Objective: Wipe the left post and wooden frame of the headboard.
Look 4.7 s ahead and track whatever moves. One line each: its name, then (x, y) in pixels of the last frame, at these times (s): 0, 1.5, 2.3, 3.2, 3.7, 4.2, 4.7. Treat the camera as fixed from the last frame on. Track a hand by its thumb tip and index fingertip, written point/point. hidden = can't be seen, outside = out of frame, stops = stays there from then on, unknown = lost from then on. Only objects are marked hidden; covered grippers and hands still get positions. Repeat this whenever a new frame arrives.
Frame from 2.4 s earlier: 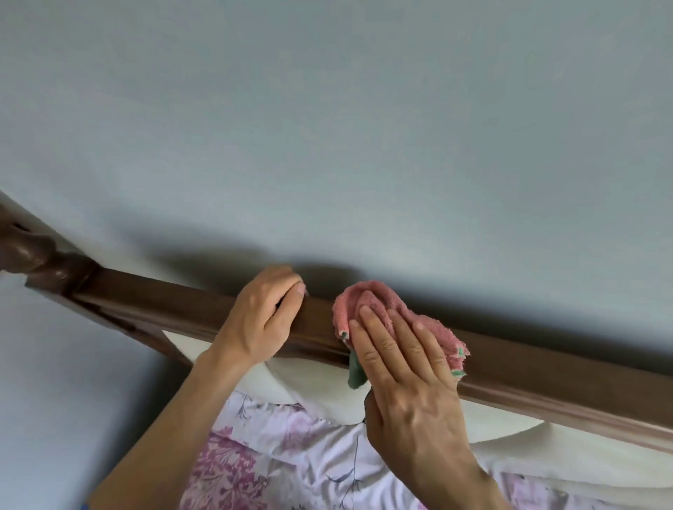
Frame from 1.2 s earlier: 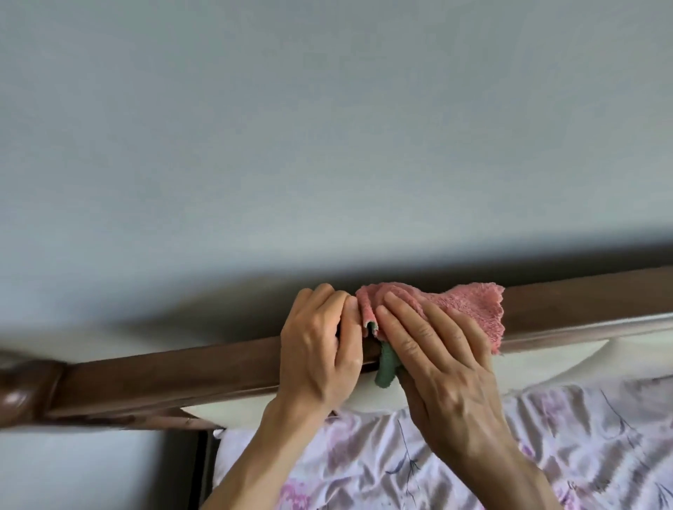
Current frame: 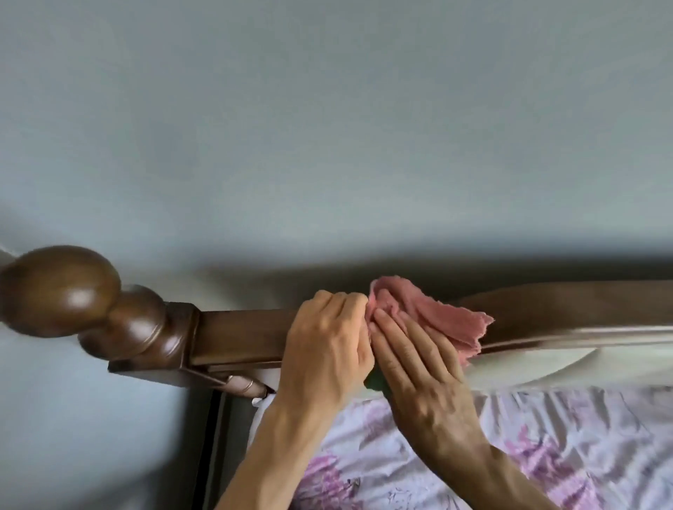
pink and green rag: (426, 318) (332, 340) (263, 359) (280, 364) (178, 381) (149, 334) (187, 383)
left hand: (347, 309)/(354, 318) (291, 314)/(267, 346) (172, 382)/(93, 365) (200, 400)/(150, 410) (196, 407)/(172, 388) (159, 424)/(133, 418) (151, 379)/(131, 327)
right hand: (394, 362)/(373, 318) (291, 357)/(320, 302) (260, 374)/(222, 365) (263, 375)/(245, 362) (171, 398)/(135, 380) (140, 379)/(151, 342) (215, 407)/(191, 372)

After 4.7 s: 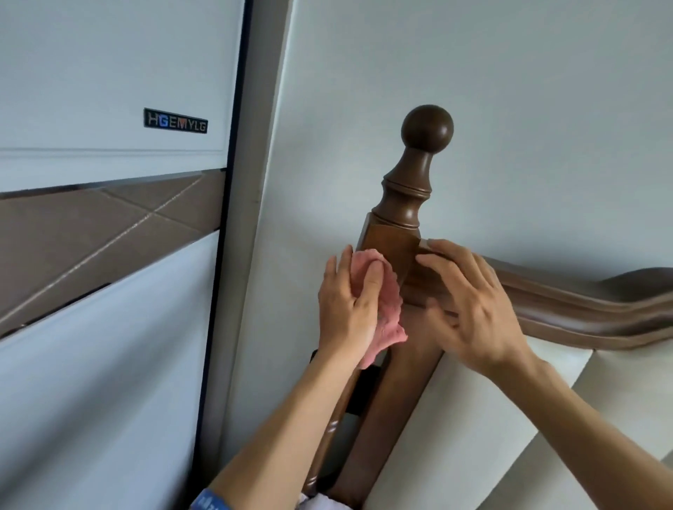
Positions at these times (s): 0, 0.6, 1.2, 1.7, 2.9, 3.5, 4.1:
pink and green rag: (379, 300) (370, 295) (340, 394) (327, 436) (444, 412) (531, 297) (519, 311)
left hand: (378, 262)/(350, 240) (383, 285)/(359, 263) (359, 389)/(340, 368) (351, 413)/(331, 389) (457, 417)/(476, 434) (465, 365)/(479, 344) (442, 369)/(467, 304)
right hand: (427, 300)/(419, 258) (392, 363)/(397, 319) (374, 455)/(365, 429) (348, 501)/(336, 495) (459, 430)/(458, 414) (518, 354)/(528, 306) (503, 360)/(518, 314)

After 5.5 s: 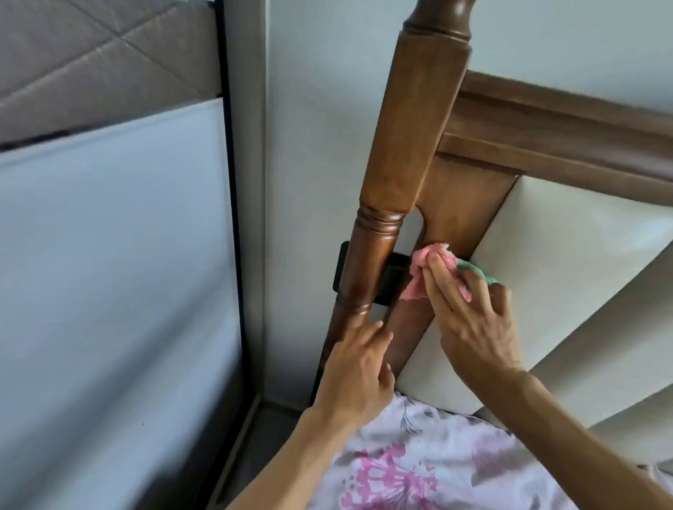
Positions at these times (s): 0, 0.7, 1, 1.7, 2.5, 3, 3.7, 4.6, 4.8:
pink and green rag: (440, 271) (431, 283) (436, 285) (387, 359) (402, 336) (377, 379) (323, 357) (319, 384) (323, 365)
left hand: (387, 359)/(392, 326) (449, 298)/(412, 257) (425, 279)/(413, 248) (380, 345)/(378, 326) (387, 327)/(386, 300) (361, 377)/(367, 348) (319, 356)/(324, 344) (316, 389)/(319, 368) (319, 372)/(323, 356)
right hand: (461, 303)/(434, 264) (478, 311)/(463, 279) (490, 318)/(481, 272) (437, 346)/(438, 295) (434, 341)/(438, 294) (432, 347)/(429, 302) (359, 430)/(351, 399) (367, 427)/(361, 399) (363, 431)/(359, 404)

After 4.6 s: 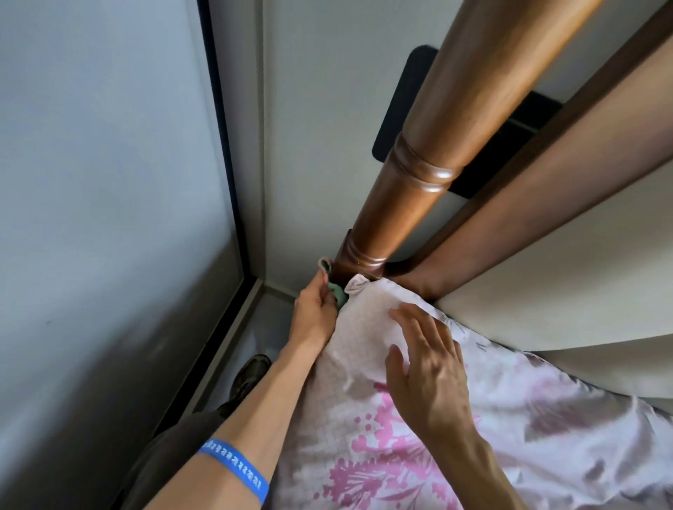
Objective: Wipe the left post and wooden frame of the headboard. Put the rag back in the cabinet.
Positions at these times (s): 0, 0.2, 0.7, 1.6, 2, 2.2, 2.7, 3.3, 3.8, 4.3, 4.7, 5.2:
pink and green rag: (333, 286) (342, 266) (474, 275) hidden hidden hidden hidden hidden hidden hidden hidden hidden
left hand: (328, 292)/(334, 266) (337, 274)/(343, 253) (457, 269)/(470, 229) unknown
right hand: (397, 355)/(393, 318) (392, 360)/(389, 324) (501, 388)/(512, 318) unknown

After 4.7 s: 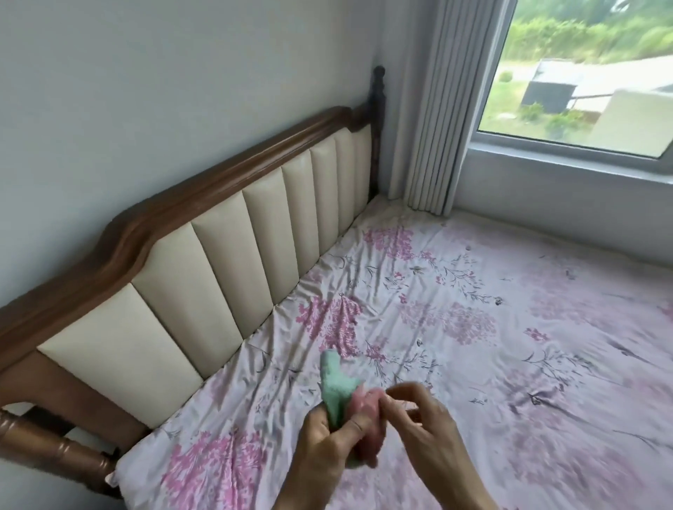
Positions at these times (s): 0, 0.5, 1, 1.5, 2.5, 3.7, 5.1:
pink and green rag: (352, 408) (541, 498) outside outside hidden hidden hidden
left hand: (380, 404)/(376, 405) (548, 478)/(537, 465) outside outside unknown
right hand: (376, 397)/(379, 404) (551, 461)/(516, 465) outside outside unknown

